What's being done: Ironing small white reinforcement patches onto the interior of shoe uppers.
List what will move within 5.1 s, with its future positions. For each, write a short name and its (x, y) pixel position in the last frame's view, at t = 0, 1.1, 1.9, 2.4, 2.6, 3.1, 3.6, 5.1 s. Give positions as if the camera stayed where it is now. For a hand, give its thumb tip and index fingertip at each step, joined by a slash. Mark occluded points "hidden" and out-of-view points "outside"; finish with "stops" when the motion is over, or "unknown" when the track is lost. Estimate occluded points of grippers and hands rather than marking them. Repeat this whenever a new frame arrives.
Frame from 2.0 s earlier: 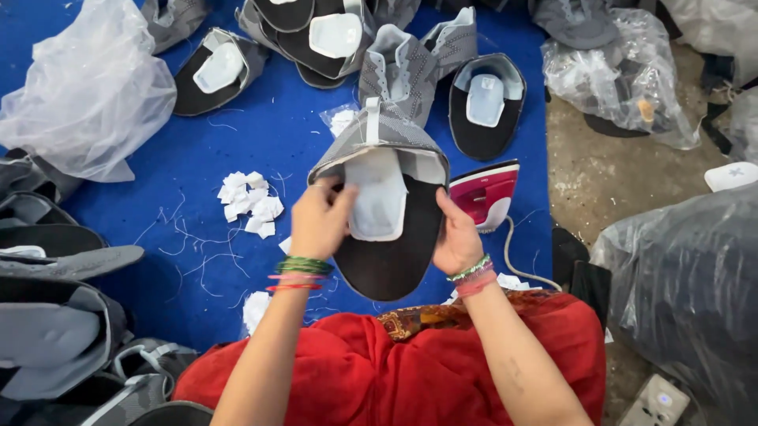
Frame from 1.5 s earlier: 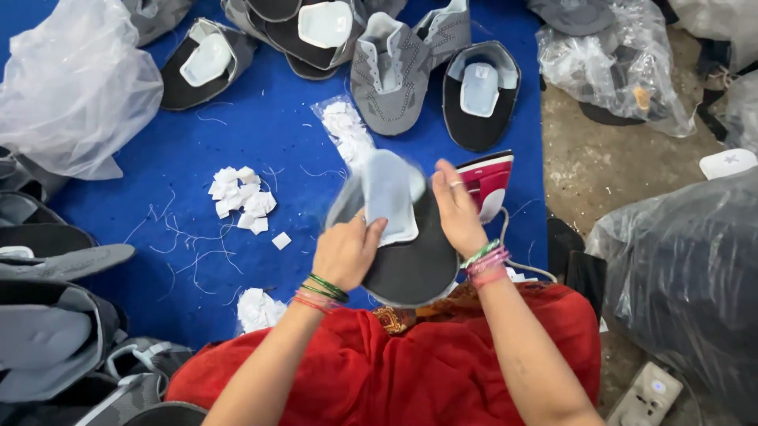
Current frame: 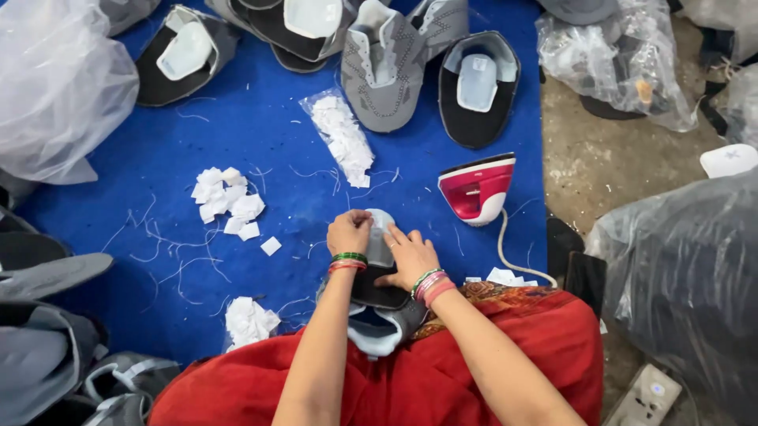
pink and white iron: (477, 189) (477, 189) (455, 175) (413, 213) (414, 214) (401, 220) (408, 220) (405, 231)
left hand: (370, 219)/(368, 215) (358, 254)/(368, 223) (357, 251)/(369, 225) (369, 254)/(373, 238) (407, 298)/(392, 258) (409, 306)/(391, 261) (410, 305)/(391, 259) (417, 307)/(393, 257)
right hand: (379, 284)/(386, 233) (378, 284)/(377, 225) (445, 202)/(460, 191) (384, 231)/(400, 211) (384, 225)/(399, 207) (375, 228)/(391, 210) (388, 235)/(402, 213) (389, 229)/(408, 209)

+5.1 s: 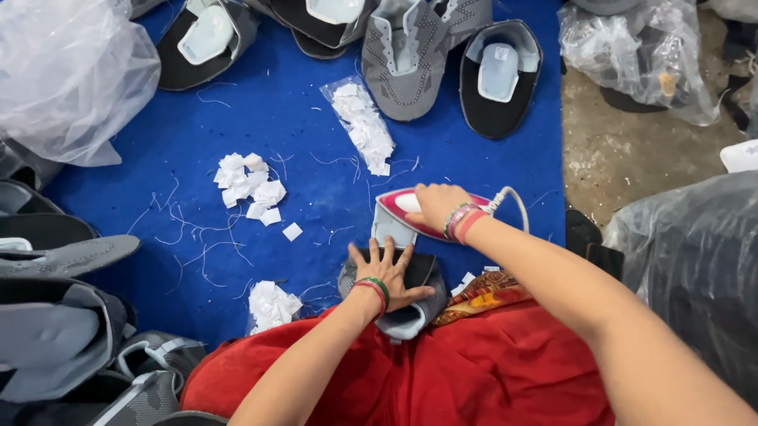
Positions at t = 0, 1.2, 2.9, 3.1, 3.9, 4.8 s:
pink and white iron: (434, 211) (490, 153) stops
grey shoe upper with black lining: (393, 275) (391, 272) outside hidden hidden hidden
grey shoe upper with black lining: hidden hidden hidden hidden (406, 185) (369, 250)
right hand: (406, 216)/(424, 196) (419, 219)/(420, 206) (473, 52)/(450, 25) (422, 125)/(391, 107) (451, 176)/(423, 174) (512, 254)/(508, 243)

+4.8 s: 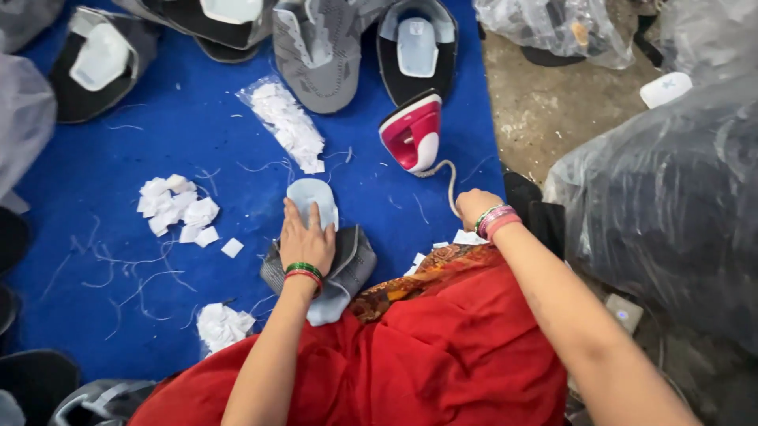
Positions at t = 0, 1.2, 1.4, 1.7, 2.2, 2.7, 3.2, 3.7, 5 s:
pink and white iron: (412, 134) (412, 134) (412, 134) (412, 134) (412, 134) (412, 134) (412, 134) (393, 127) (358, 189)
grey shoe upper with black lining: (317, 254) (328, 263) (328, 263) (331, 264) (332, 263) (333, 266) stops
small white patch: hidden (362, 209) (343, 205) (338, 200) (337, 199) (336, 200) (337, 203) (335, 202) hidden
left hand: (331, 226)/(312, 202) (352, 242)/(340, 225) (352, 242)/(340, 224) (348, 241)/(341, 225) (337, 231)/(330, 205) (338, 234)/(332, 207) (338, 235)/(330, 207) (337, 236)/(329, 208) (314, 321)/(328, 275)
right hand: (459, 227)/(455, 217) (370, 206)/(368, 204) (351, 202)/(352, 199) (343, 197)/(346, 196) (342, 198)/(348, 198) (342, 204)/(334, 197) (364, 191)/(361, 182) (403, 154)/(409, 147) (339, 202)/(361, 187)

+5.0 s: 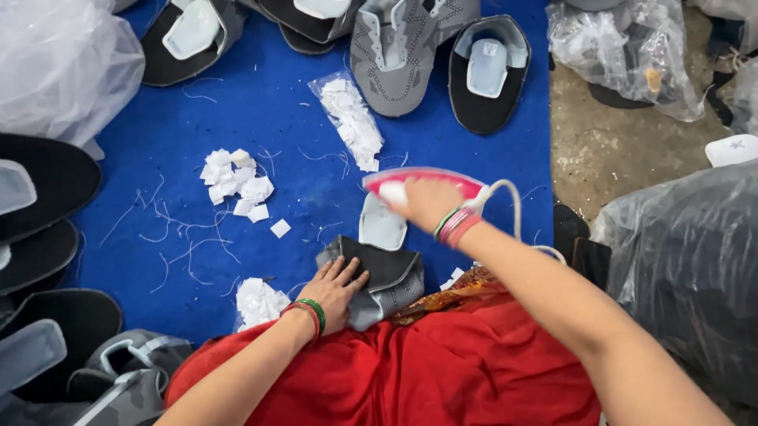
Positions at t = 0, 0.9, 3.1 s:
pink and white iron: (426, 192) (431, 210) (478, 166)
grey shoe upper with black lining: (53, 341) (53, 341) (25, 326)
left hand: (344, 312)/(367, 270) (347, 315)/(367, 270) (67, 341)/(29, 335)
right hand: (394, 201)/(417, 191) (404, 217)/(424, 205) (471, 192)/(480, 181)

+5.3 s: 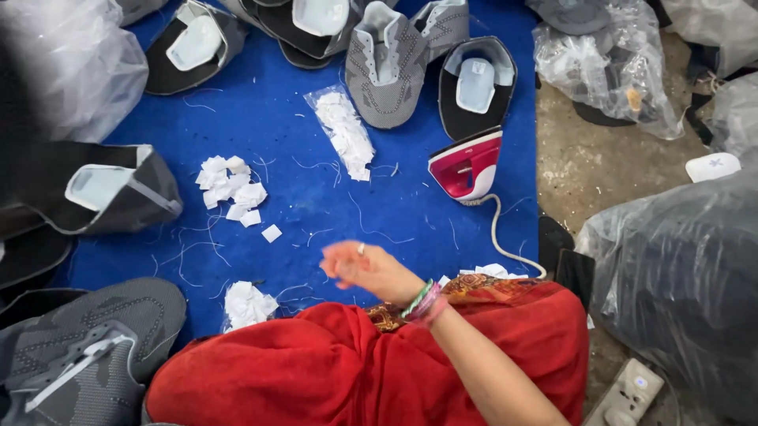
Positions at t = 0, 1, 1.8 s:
grey shoe upper with black lining: (18, 101) (376, 256) (385, 269)
left hand: (96, 243)/(128, 204) (376, 213)/(365, 235) (257, 279)/(257, 275)
right hand: (340, 264)/(325, 255) (414, 219)/(407, 207) (377, 284)/(371, 267)

